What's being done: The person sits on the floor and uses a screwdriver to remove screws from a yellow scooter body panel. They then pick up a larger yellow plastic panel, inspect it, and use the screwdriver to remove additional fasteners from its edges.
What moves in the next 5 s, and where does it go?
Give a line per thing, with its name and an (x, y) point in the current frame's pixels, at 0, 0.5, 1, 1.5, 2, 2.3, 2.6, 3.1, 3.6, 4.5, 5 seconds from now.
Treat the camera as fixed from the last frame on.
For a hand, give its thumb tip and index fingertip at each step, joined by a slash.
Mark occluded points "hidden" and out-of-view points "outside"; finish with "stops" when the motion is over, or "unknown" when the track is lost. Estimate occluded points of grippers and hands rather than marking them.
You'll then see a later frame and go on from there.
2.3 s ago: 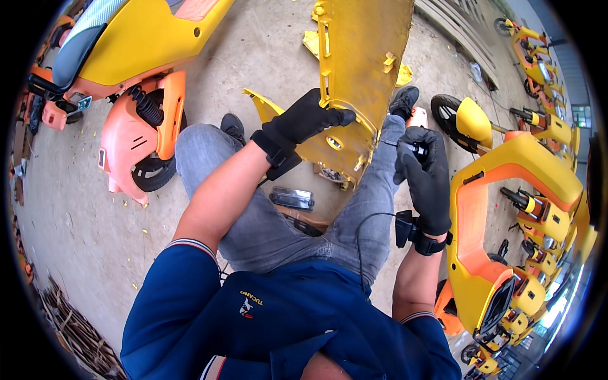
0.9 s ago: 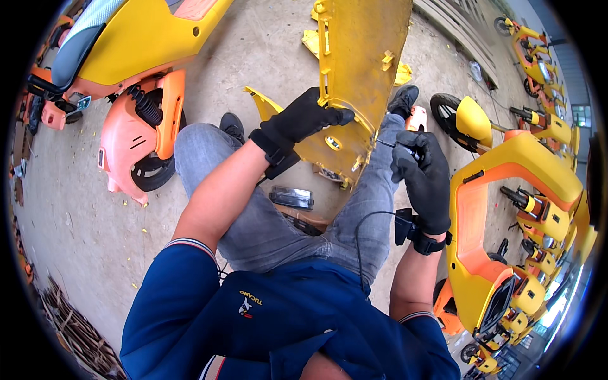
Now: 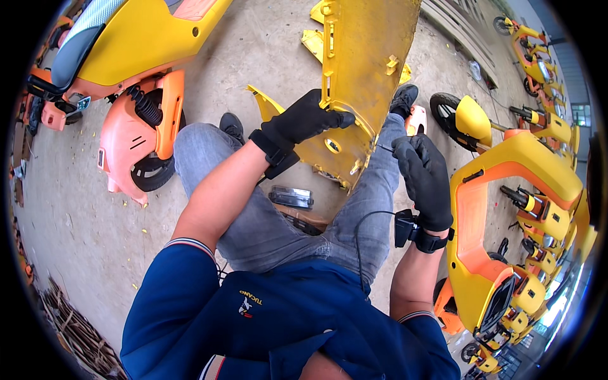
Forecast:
long curved yellow scooter body panel: (366, 54) (358, 48) (363, 47) (390, 49) (394, 47) (402, 51) (393, 52) (377, 41) (367, 17) (272, 3) outside
small black-handled screwdriver: (393, 151) (424, 151) (390, 151) (381, 150) (378, 147) (383, 146) (382, 138) (380, 123) (378, 109) hidden hidden
left hand: (351, 118)/(354, 111) (351, 112)/(353, 103) (352, 110)/(354, 102) (349, 108)/(353, 96) (347, 112)/(349, 102) (345, 103)/(337, 89) (378, 134)/(366, 102) (360, 114)/(354, 93) (332, 81)/(327, 68) (254, 48)/(256, 42) (250, 40)/(262, 21)
right hand: (402, 152)/(399, 152) (439, 139)/(426, 131) (378, 149)/(385, 126) (363, 150)/(369, 138) (362, 142)/(367, 131) (365, 138)/(369, 127) (355, 139)/(356, 134) (343, 139)/(344, 122) (374, 118)/(380, 99) (354, 115)/(343, 113) (371, 120)/(359, 119)

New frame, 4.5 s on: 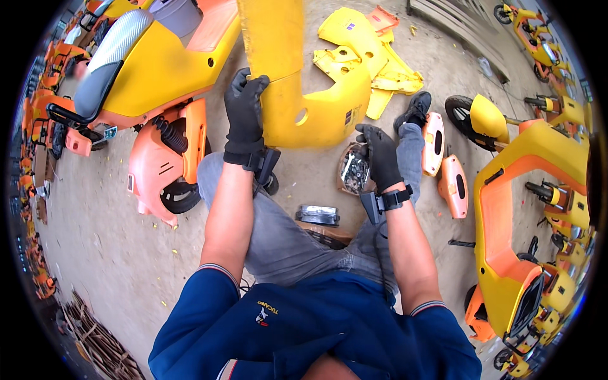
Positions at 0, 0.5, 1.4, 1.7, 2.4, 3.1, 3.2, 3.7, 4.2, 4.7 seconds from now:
long curved yellow scooter body panel: (273, 33) (265, 29) (264, 38) (252, 42) (239, 33) (322, 20) (339, 23) (372, 40) (397, 46) (398, 46)
small black-handled screwdriver: hidden hidden hidden hidden hidden hidden hidden (330, 107) (354, 114) (362, 109)
left hand: (263, 78)/(264, 72) (257, 72)/(265, 52) (286, 59)/(307, 64) (252, 63)/(298, 58) (220, 61)/(247, 50) (258, 61)/(255, 73) (265, 62)/(261, 74) (276, 51)/(274, 60) (329, 117)/(327, 77) (345, 117)/(335, 81)
right hand: (367, 130)/(357, 129) (383, 132)/(372, 133) (443, 130)/(427, 122) (440, 123)/(421, 114) (358, 111)/(336, 111) (325, 91)/(325, 79) (314, 88)/(314, 74) (310, 111)/(312, 105) (333, 114)/(340, 115) (346, 111)/(352, 116)

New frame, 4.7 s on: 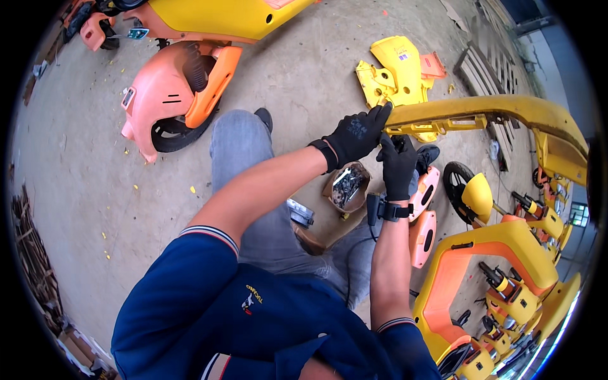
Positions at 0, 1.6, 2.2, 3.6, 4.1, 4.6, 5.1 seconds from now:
long curved yellow scooter body panel: (456, 110) (442, 125) (444, 124) (428, 131) (424, 129) (428, 127) (430, 119)
small black-handled screwdriver: (398, 142) (384, 142) (383, 141) hidden hidden hidden hidden
left hand: (376, 140)/(386, 105) (377, 127)/(397, 85) (367, 126)/(393, 84) (366, 129)/(401, 85) (366, 122)/(396, 95) (363, 124)/(397, 90) (368, 119)/(395, 80)
right hand: (384, 137)/(386, 143) (371, 135)/(370, 135) (372, 134)/(368, 135) (325, 205)/(329, 202) (320, 201)/(323, 196) (335, 196)/(337, 194) (368, 155)/(367, 152)

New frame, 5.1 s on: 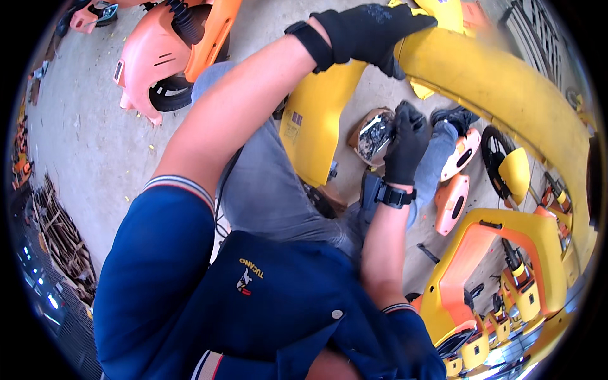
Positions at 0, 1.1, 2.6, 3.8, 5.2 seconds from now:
long curved yellow scooter body panel: (485, 81) (417, 61) (419, 44) (436, 51) (480, 67)
left hand: (402, 67)/(439, 20) (401, 70)/(442, 22) (393, 65)/(430, 28) (398, 70)/(434, 26) (391, 63)/(425, 15)
right hand: (402, 110)/(401, 106) (397, 78)/(398, 76) (396, 73)/(390, 72) (398, 74)/(388, 73) (399, 74)/(393, 76)

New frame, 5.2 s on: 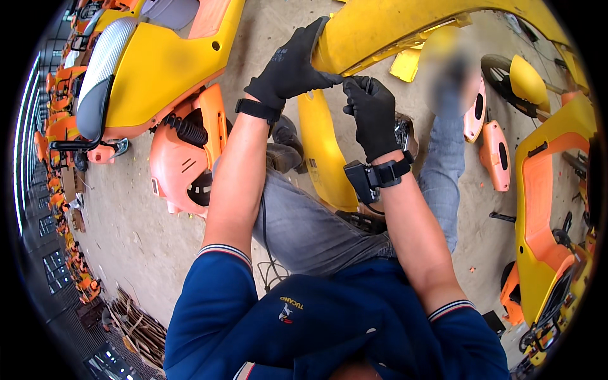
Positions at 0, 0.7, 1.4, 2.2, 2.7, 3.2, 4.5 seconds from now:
long curved yellow scooter body panel: (399, 21) (397, 18) (412, 11) stops
small black-handled screwdriver: hidden (355, 124) (366, 103) (357, 99) (357, 99) (357, 97) (359, 94)
right hand: (348, 81)/(347, 86) (354, 97)/(346, 94) (357, 107)/(355, 102) (355, 108)/(355, 105) (357, 105)/(353, 103) (358, 104)/(358, 100) (361, 101)/(358, 101)

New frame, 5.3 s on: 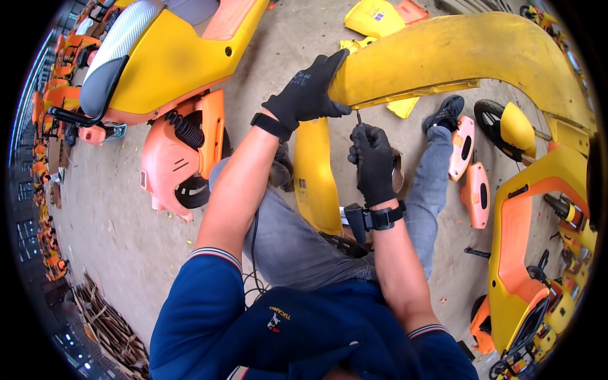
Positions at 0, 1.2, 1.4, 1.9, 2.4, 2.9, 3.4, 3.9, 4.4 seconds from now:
right hand: (358, 128)/(356, 130) (365, 124)/(357, 127) (359, 125)/(356, 126) (361, 121)/(353, 128) (360, 123)/(350, 126) (355, 123)/(357, 120) (358, 120)/(351, 122) (363, 119)/(350, 122) (366, 117)/(349, 122)

